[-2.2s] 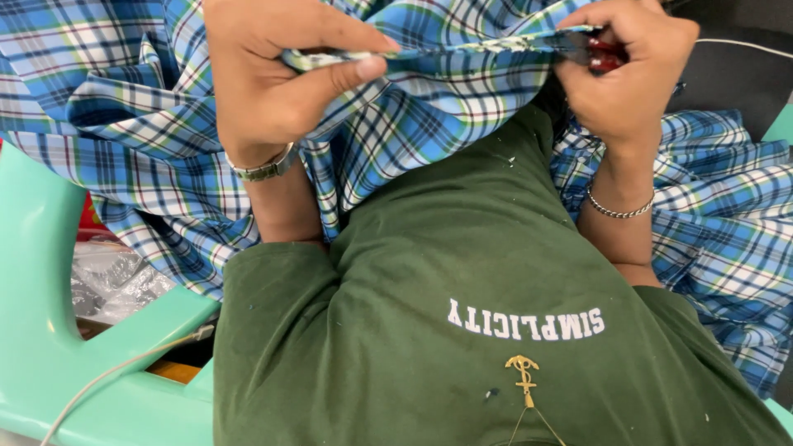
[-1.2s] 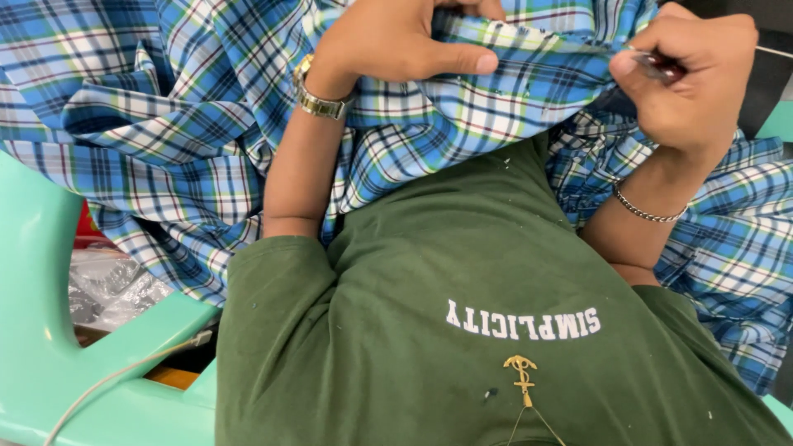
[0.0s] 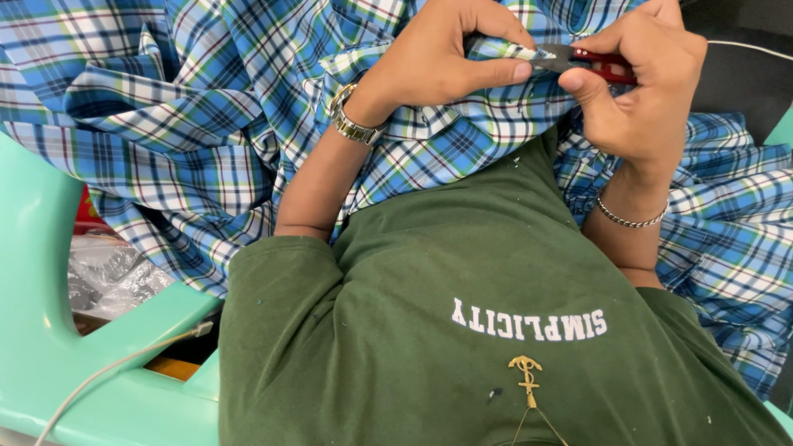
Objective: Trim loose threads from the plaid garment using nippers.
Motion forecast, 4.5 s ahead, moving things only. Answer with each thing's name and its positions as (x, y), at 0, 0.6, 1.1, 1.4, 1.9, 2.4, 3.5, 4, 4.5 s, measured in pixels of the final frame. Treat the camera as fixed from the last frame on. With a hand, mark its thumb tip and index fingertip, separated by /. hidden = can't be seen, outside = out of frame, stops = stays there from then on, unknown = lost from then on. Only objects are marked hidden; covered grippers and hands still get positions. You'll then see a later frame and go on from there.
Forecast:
left hand: (531, 69)/(535, 55) (530, 66)/(532, 51) (528, 67)/(530, 50) (530, 70)/(531, 51) (531, 73)/(531, 52) (534, 73)/(530, 60) (539, 73)/(514, 61) stops
right hand: (567, 91)/(581, 57) (580, 89)/(588, 57) (577, 81)/(584, 60) (571, 85)/(579, 64) (566, 89)/(574, 68) (564, 89)/(573, 66) (558, 86)/(571, 70) (561, 89)/(568, 65) (558, 79)/(568, 73)

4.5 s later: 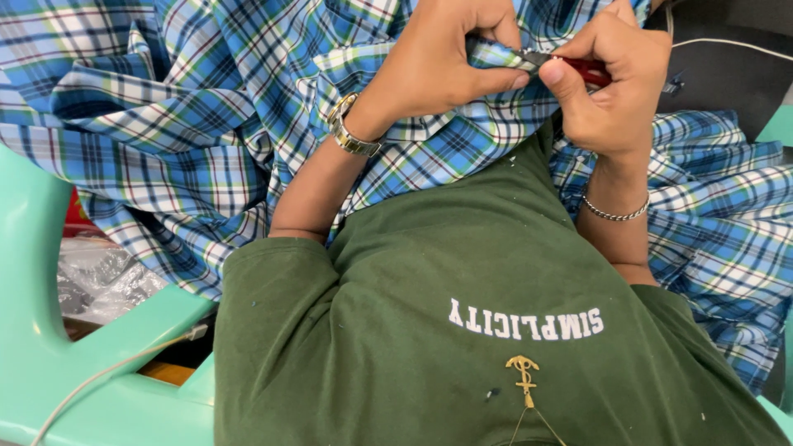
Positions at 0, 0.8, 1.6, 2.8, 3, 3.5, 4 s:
left hand: (533, 73)/(509, 57) (525, 73)/(516, 46) (531, 73)/(493, 66) (526, 66)/(494, 52) (517, 67)/(493, 51) (525, 69)/(507, 64) (511, 74)/(491, 50)
right hand: (552, 77)/(562, 72) (548, 84)/(560, 62) (541, 85)/(552, 61) (540, 77)/(556, 60) (544, 83)/(557, 62) stops

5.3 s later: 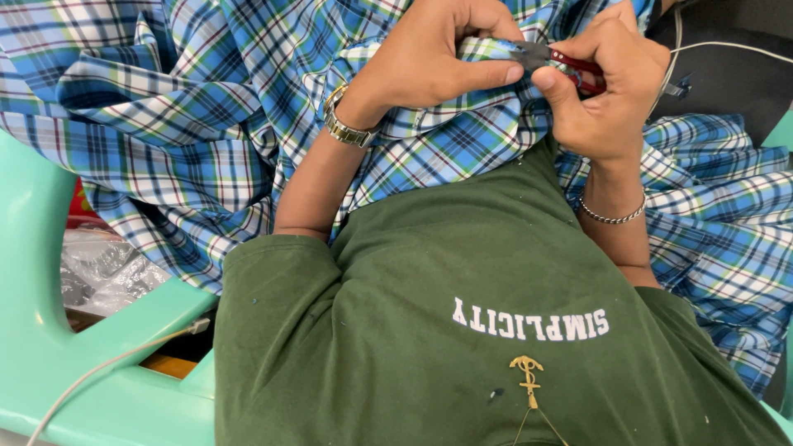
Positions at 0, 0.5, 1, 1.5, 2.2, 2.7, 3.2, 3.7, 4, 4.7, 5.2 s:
red-handled thread nippers: (560, 64) (562, 63) (570, 62) (553, 68) (549, 68) (588, 46) (573, 93) (580, 74) (576, 80) (578, 79) (569, 88)
left hand: (524, 70)/(521, 60) (527, 68)/(506, 66) (517, 63)/(492, 59) (527, 76)/(504, 73) (533, 79)/(504, 73) (520, 67)/(497, 63) (492, 18)/(454, 61) (498, 35)/(460, 75) (483, 21)/(458, 71) (486, 27)/(459, 75) (479, 29)/(464, 70)
right hand: (543, 88)/(559, 59) (543, 88)/(559, 61) (552, 86)/(566, 61) (533, 95)/(549, 60) (531, 91)/(548, 61) (565, 71)/(578, 51) (587, 59)/(574, 85) (578, 96)/(572, 63) (567, 106)/(567, 72) (569, 108)/(570, 72) (552, 111)/(565, 79)

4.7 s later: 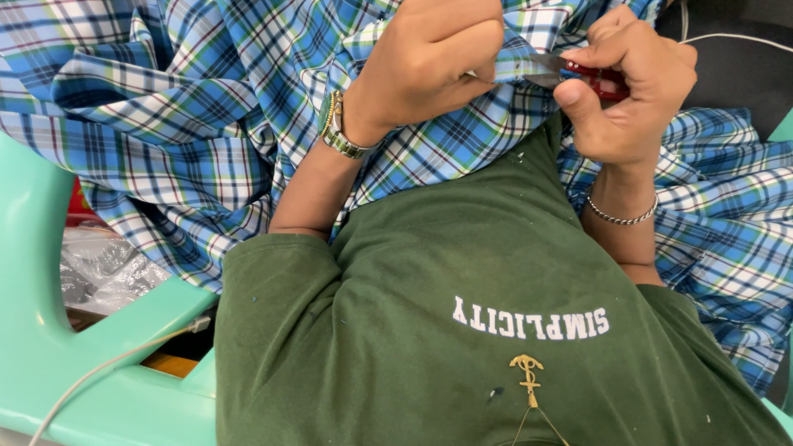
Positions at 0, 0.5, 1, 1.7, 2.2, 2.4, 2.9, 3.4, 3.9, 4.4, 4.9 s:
blue plaid garment: (279, 105) (279, 105) (278, 105) (279, 106) (278, 107) (278, 107) (277, 108) (276, 107) (281, 104) (334, 78) (312, 89)
red-handled thread nippers: (577, 74) (568, 84) (565, 83) (563, 89) (559, 88) (557, 88) (554, 87) (554, 84) (556, 86) (554, 83) (561, 77)
left hand: (482, 22)/(455, 71) (476, 24)/(461, 67) (482, 25)/(463, 68) (474, 34)/(466, 69) (473, 43)/(478, 68) (476, 42)/(479, 68) (476, 30)/(477, 61) (482, 41)/(478, 62) (492, 44)/(480, 64) (530, 62)/(468, 70) (528, 69)/(469, 66)
right hand: (568, 105)/(570, 67) (550, 108)/(564, 75) (554, 108)/(561, 70) (548, 110)/(557, 81) (551, 115)/(556, 80) (547, 115)/(557, 80) (539, 107)/(554, 83) (540, 104)/(556, 78) (544, 105)/(554, 79) (541, 97)/(547, 85) (559, 90)/(553, 68)

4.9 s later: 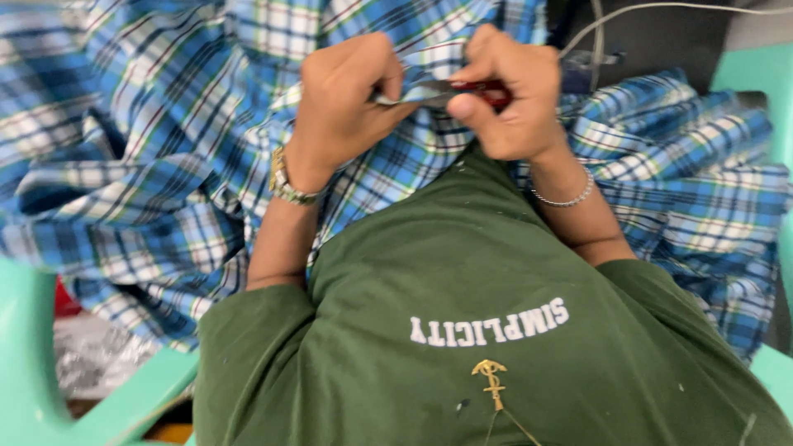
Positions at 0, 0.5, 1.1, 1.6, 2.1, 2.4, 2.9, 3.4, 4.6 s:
blue plaid garment: (235, 155) (216, 163) (218, 164) (218, 167) stops
red-handled thread nippers: (463, 92) (465, 95) (463, 100) (462, 100) (475, 82) (466, 91) (459, 100) (512, 57) (486, 61)
left hand: (430, 92)/(379, 100) (424, 73)/(388, 94) (425, 91)/(405, 76) (433, 91)/(408, 75) (452, 97)/(409, 71) (427, 103)/(414, 75) (422, 104)/(407, 86) (425, 89)/(420, 69) (403, 72)/(432, 66)
right hand: (460, 106)/(458, 84) (456, 116)/(462, 84) (452, 121)/(461, 93) (453, 122)/(463, 91) (470, 111)/(465, 66) (453, 128)/(467, 75) (442, 132)/(462, 84) (506, 80)/(502, 36) (440, 88)/(465, 48)

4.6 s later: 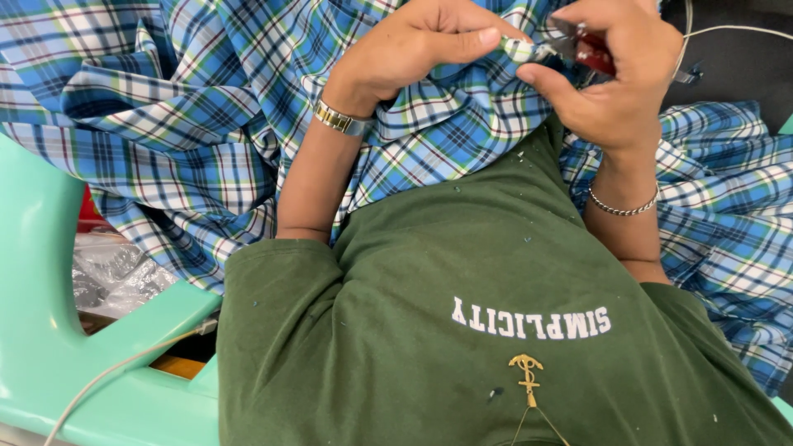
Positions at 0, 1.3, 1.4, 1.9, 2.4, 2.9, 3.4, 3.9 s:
red-handled thread nippers: (582, 47) (615, 52) (615, 51) (655, 17) (591, 43) (606, 25) (573, 31) (622, 20)
left hand: (498, 41)/(526, 41) (563, 59)/outside (563, 59)/outside (539, 48)/(541, 31) (545, 61)/(543, 41) (539, 51)/(544, 35) unknown
right hand: (525, 67)/(562, 29) (585, 58)/(589, 70) (589, 58)/(590, 70) (681, 35)/(637, 6) (571, 29)/(561, 19) (558, 10)/outside (554, 59)/(576, 16) outside/(608, 10)

